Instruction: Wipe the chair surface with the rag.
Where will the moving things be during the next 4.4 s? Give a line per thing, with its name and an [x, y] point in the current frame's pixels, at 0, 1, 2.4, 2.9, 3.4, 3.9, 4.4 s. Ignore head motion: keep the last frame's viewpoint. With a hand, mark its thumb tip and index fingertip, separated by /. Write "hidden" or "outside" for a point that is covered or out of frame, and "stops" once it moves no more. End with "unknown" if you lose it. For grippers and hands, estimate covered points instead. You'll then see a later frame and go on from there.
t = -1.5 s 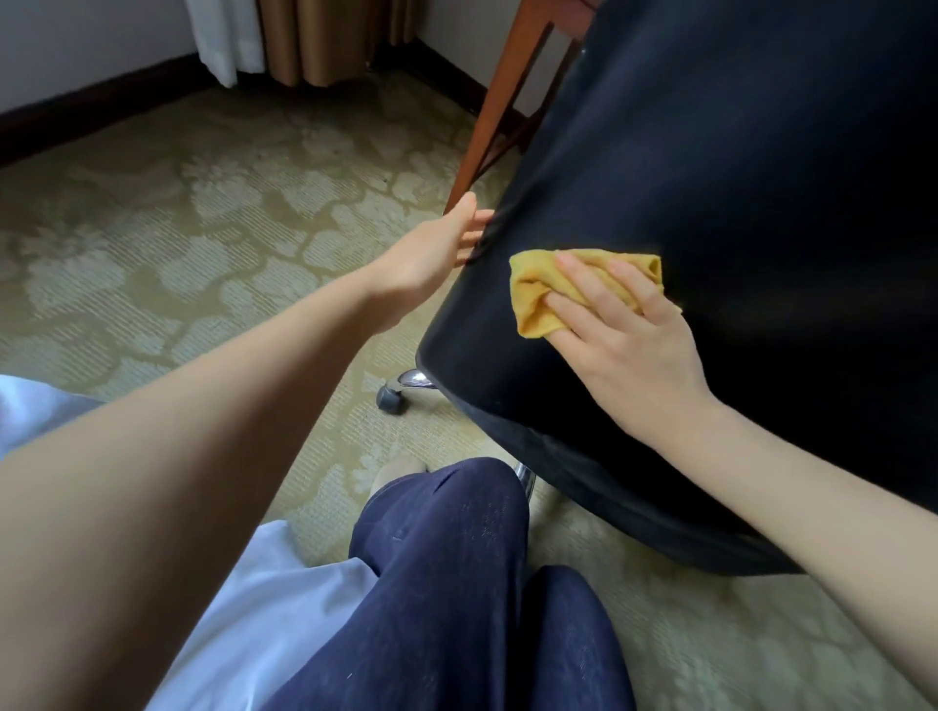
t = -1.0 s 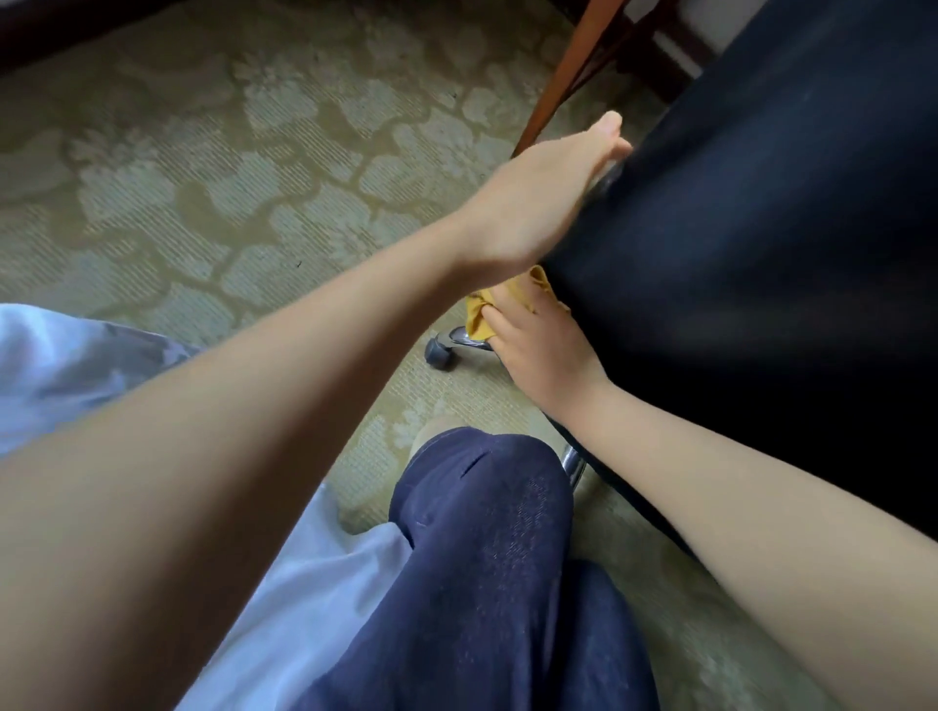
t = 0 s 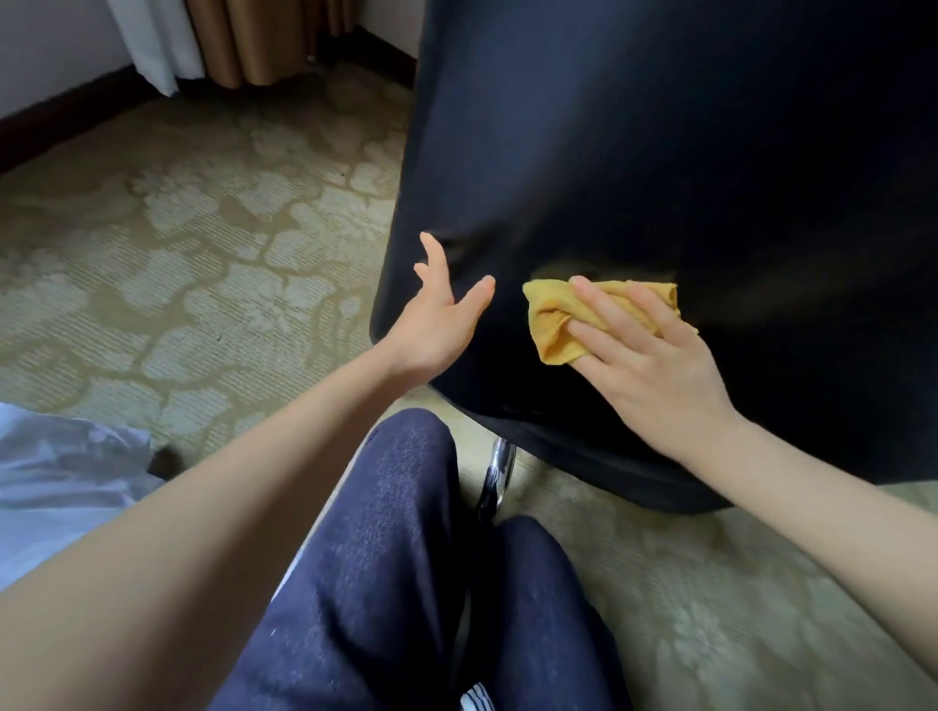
yellow rag: [586, 314] [537, 456] [473, 412] [582, 440] [534, 354] [528, 471] [657, 429]
black office chair: [674, 235] [613, 291] [584, 307] [656, 278] [639, 289] [621, 308] [669, 303]
left hand: [489, 273]/[425, 225] [476, 265]/[435, 230] [450, 270]/[434, 225] [508, 346]/[481, 288] [531, 314]/[491, 282] [512, 294]/[496, 270] [516, 418]/[538, 319]
right hand: [598, 334]/[578, 321] [557, 493]/[536, 471] [481, 444]/[471, 436] [623, 474]/[592, 441] [511, 402]/[491, 365] [545, 503]/[516, 470] [684, 460]/[660, 447]

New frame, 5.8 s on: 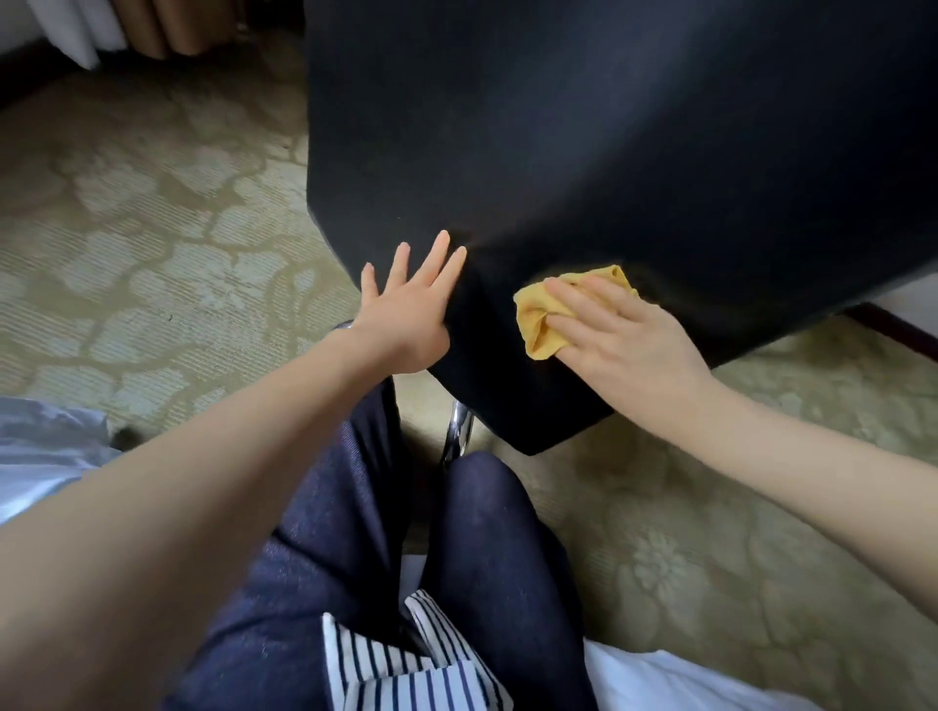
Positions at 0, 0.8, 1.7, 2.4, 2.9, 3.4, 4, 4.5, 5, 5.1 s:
yellow rag: [564, 308] hidden hidden hidden hidden outside outside hidden hidden hidden
black office chair: [601, 191] hidden hidden hidden hidden outside [900, 35] hidden hidden hidden

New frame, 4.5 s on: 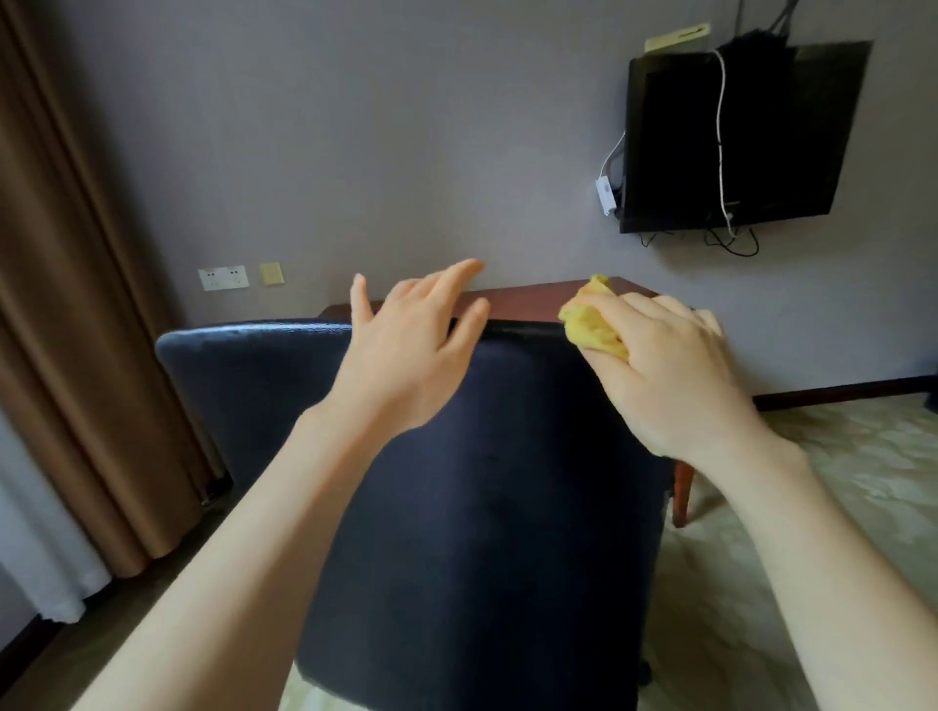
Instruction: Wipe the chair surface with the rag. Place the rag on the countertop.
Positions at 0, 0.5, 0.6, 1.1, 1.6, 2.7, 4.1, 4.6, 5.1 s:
yellow rag: [591, 318] [536, 344] [533, 339] [532, 314] [592, 285] [696, 220] [908, 205] outside outside
black office chair: [476, 520] [478, 422] [474, 415] [492, 359] [509, 339] [679, 286] hidden hidden hidden
left hand: [478, 296]/[483, 258] [428, 316]/[433, 347] [424, 329]/[421, 361] [453, 317]/[454, 351] [498, 296]/[496, 365] [644, 228]/[631, 246] [854, 224]/[848, 223] outside outside
right hand: [583, 326]/[570, 310] [432, 354]/[452, 362] [428, 339]/[441, 351] [448, 303]/[467, 311] [529, 295]/[546, 299] [685, 202]/[660, 205] outside/[936, 168] outside outside

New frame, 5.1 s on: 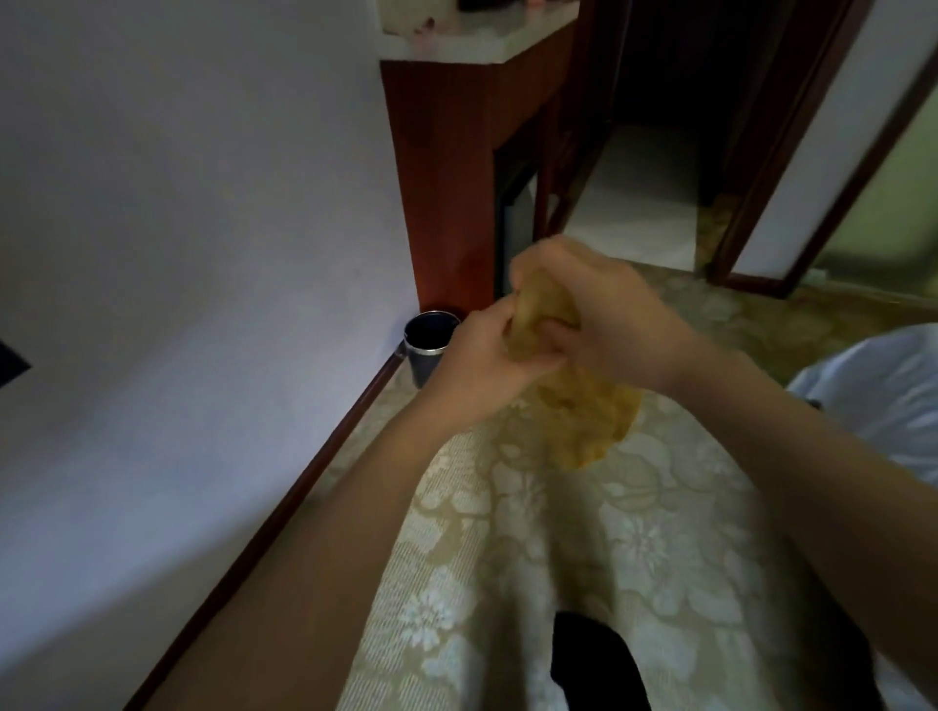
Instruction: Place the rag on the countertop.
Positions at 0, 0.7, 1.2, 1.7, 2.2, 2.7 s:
yellow rag: [572, 374] [600, 183] [598, 169] [591, 133] [565, 83] [489, 4]
left hand: [564, 353]/[559, 324] [604, 133]/[603, 119] [584, 173]/[577, 156] [571, 141]/[554, 127] [543, 75]/[551, 68] outside
right hand: [551, 325]/[515, 285] [616, 200]/[591, 210] [609, 152]/[603, 148] [598, 121]/[598, 103] [578, 68]/[574, 65] outside

